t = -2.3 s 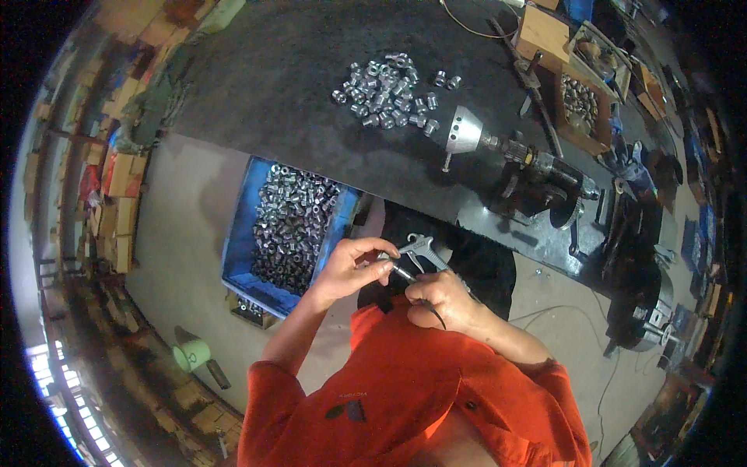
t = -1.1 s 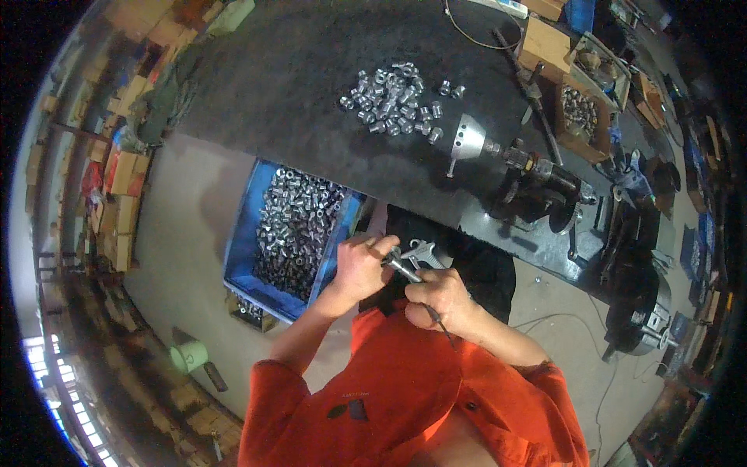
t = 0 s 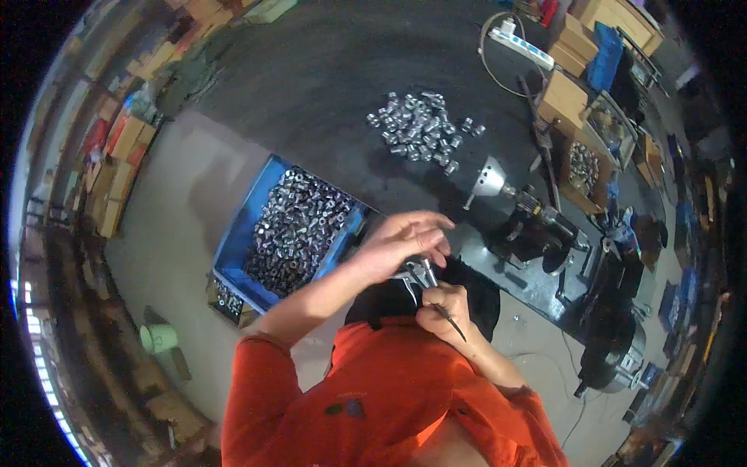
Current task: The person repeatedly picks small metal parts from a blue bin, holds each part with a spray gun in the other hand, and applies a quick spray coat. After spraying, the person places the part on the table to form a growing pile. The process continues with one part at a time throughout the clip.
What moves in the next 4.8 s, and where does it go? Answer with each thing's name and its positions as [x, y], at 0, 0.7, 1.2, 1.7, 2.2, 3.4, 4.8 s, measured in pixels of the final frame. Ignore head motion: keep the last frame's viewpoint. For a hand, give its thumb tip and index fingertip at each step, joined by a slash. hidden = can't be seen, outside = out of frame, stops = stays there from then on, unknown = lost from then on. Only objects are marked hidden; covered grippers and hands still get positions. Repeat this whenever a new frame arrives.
thin metal file: [433, 304] [426, 302] [428, 306] [423, 307] [420, 317] [415, 311] [427, 310]
cylindrical metal plug gauge: [430, 276] [432, 283] [429, 287] [420, 285] [408, 292] [406, 292] [432, 306]
small silver metal fitting: hidden hidden [269, 224] [321, 233] [378, 270] [391, 275] [372, 240]
left hand: [435, 229]/[448, 225] [306, 225]/[307, 214] [281, 229]/[272, 228] [310, 231]/[319, 228] [372, 255]/[386, 271] [398, 283]/[400, 279] [373, 248]/[375, 239]
right hand: [424, 307]/[432, 310] [435, 314]/[443, 315] [430, 317]/[439, 318] [417, 320]/[428, 318] [412, 327]/[423, 324] [410, 328]/[421, 324] [425, 340]/[442, 338]

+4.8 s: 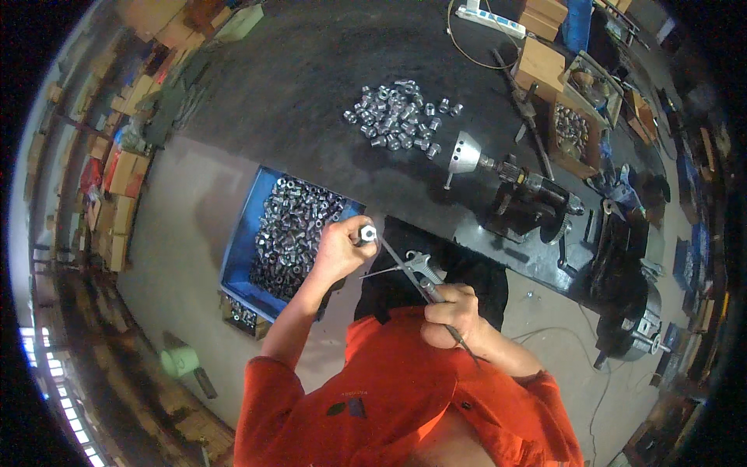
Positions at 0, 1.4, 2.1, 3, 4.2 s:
thin metal file: [427, 297] [464, 285] [442, 294] [441, 293] [420, 302]
cylindrical metal plug gauge: [432, 292] [471, 270] [444, 272] [441, 270] [408, 278]
small silver metal fitting: [368, 233] [413, 180] hidden hidden hidden
left hand: [370, 242]/[370, 232] [417, 185]/[414, 173] [279, 222]/[278, 210] [299, 247]/[289, 237] [357, 256]/[371, 258]
right hand: [429, 328]/[445, 323] [455, 299]/[469, 305] [439, 301]/[447, 305] [440, 297]/[445, 305] [415, 316]/[426, 313]

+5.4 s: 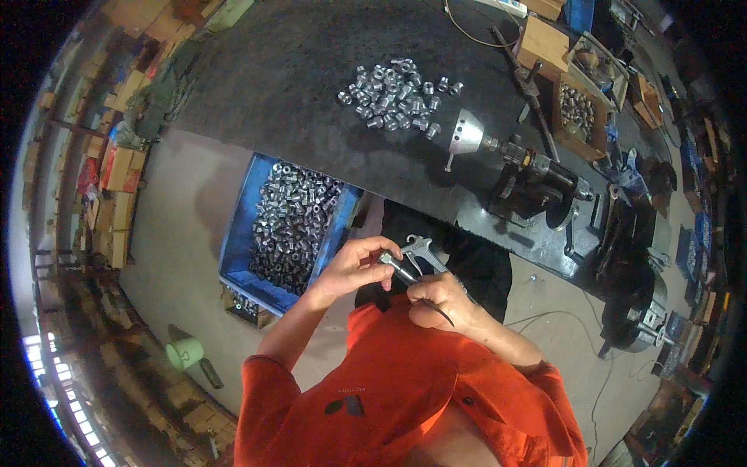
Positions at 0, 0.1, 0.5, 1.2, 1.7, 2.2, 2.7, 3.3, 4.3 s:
thin metal file: [423, 298] [423, 298] [421, 296] [431, 292] [441, 276] [446, 272] [435, 275] [432, 278] [425, 288]
cylindrical metal plug gauge: [404, 272] [404, 272] [403, 268] [415, 268] [441, 258] [441, 248] [431, 252] [427, 256] [411, 264]
small silver metal fitting: [386, 257] [387, 256] [380, 250] [374, 245] [381, 178] [402, 117] hidden hidden hidden
left hand: [394, 270]/[400, 258] [394, 267]/[401, 256] [387, 256]/[389, 248] [378, 248]/[377, 235] [387, 181]/[384, 170] [401, 126]/[407, 117] [414, 203]/[431, 194] [312, 243]/[310, 231] [309, 228]/[314, 227]
right hand: [415, 309]/[423, 307] [416, 308]/[423, 306] [419, 308]/[429, 306] [421, 305]/[437, 302] [434, 298]/[448, 299] [437, 282]/[449, 285] [431, 281]/[440, 282] [434, 287]/[441, 289] [423, 299]/[431, 297]

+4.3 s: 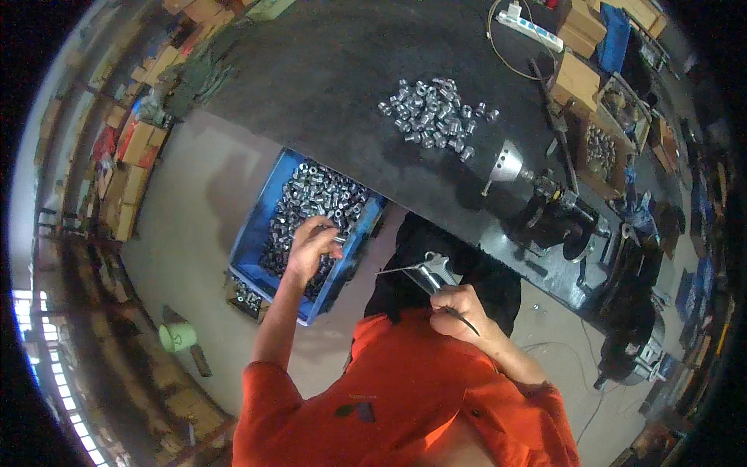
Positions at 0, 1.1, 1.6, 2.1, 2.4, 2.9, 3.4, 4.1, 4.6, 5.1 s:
thin metal file: [441, 304] [435, 308] [455, 310] [430, 298] [437, 291] [441, 308] [469, 300] [474, 306] [460, 297] [463, 295]
cylindrical metal plug gauge: [431, 279] [421, 283] [456, 294] [418, 279] [442, 300] [436, 297] [480, 277] [477, 279] [466, 272] [468, 270]
small silver metal fitting: [334, 237] [407, 264] [383, 246] [400, 264] [381, 235] [387, 243] [401, 213] [385, 130] hidden hidden
left hand: [332, 231]/[336, 231] [407, 270]/[413, 253] [386, 250]/[389, 236] [403, 265]/[408, 253] [386, 244]/[387, 234] [388, 250]/[391, 241] [408, 217]/[405, 206] [392, 137]/[388, 125] [306, 238]/[303, 230] [319, 235]/[310, 230]
right hand: [438, 314]/[446, 313] [426, 320]/[436, 316] [451, 328]/[470, 326] [424, 313]/[437, 309] [437, 328]/[451, 327] [433, 329]/[447, 326] [464, 314]/[478, 316] [467, 312]/[474, 317] [459, 293]/[467, 310] [460, 299]/[469, 311]

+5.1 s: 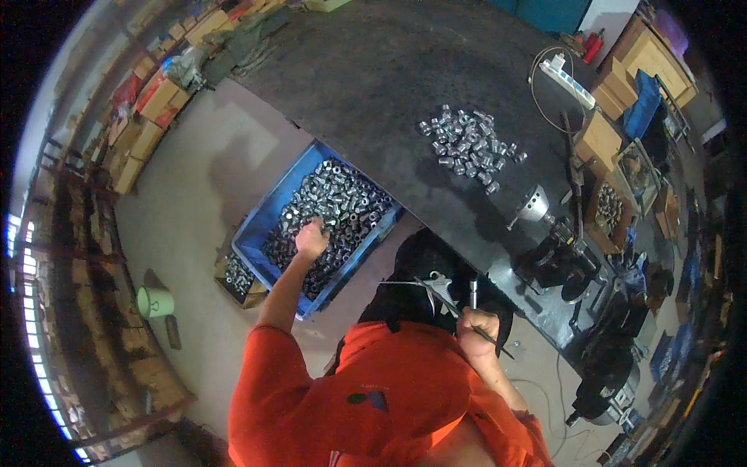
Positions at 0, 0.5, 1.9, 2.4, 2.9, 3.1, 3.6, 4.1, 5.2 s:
thin metal file: [465, 318] [463, 323] [439, 322] [447, 323] [456, 325] [443, 315] [459, 321] [474, 324] [459, 319]
cylindrical metal plug gauge: [473, 295] [468, 299] [432, 297] [442, 299] [457, 302] [434, 288] [462, 306] [482, 306] [467, 298]
small silver metal fitting: [319, 224] [328, 229] [421, 278] [411, 257] [405, 265] [414, 269] [424, 210] [503, 131] hidden
left hand: [327, 234]/[320, 227] [332, 235]/[327, 225] [404, 277]/[414, 258] [420, 266]/[421, 261] [404, 268]/[413, 256] [412, 276]/[419, 265] [433, 220]/[426, 212] [498, 141]/[501, 134] [298, 227]/[294, 219]
right hand: [461, 320]/[468, 333] [456, 328]/[465, 335] [431, 332]/[441, 333] [439, 335]/[450, 335] [449, 337]/[464, 339] [431, 322]/[446, 322] [449, 335]/[464, 338] [467, 333]/[474, 339] [457, 320]/[464, 333]

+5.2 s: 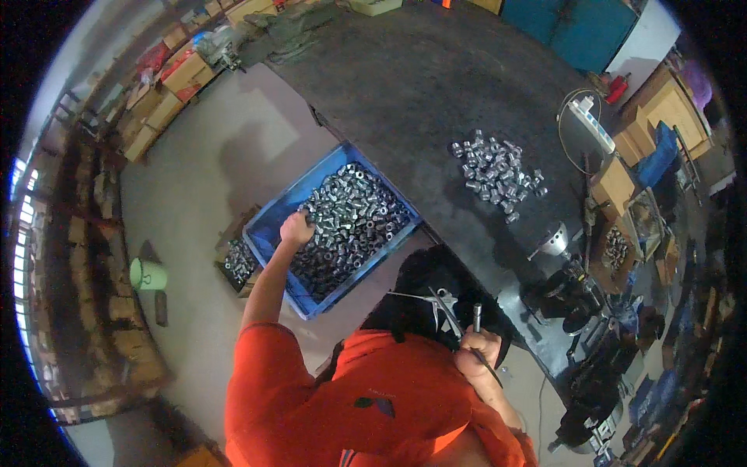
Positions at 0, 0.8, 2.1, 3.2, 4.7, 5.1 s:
thin metal file: [466, 337] [463, 341] [445, 341] [471, 347] [476, 349] [466, 340]
cylindrical metal plug gauge: [476, 319] [471, 321] [438, 315] [481, 329] [489, 328] [477, 321]
small silver metal fitting: hidden hidden [429, 298] [415, 280] [479, 158] hidden
left hand: [310, 225]/[307, 216] [312, 222]/[310, 215] [433, 289]/[432, 298] [414, 281]/[422, 274] [481, 169]/[483, 153] [311, 233]/[314, 221]
right hand: [464, 338]/[469, 352] [456, 348]/[461, 350] [435, 352]/[444, 351] [464, 360]/[480, 363] [467, 354]/[475, 358] [462, 345]/[469, 354]

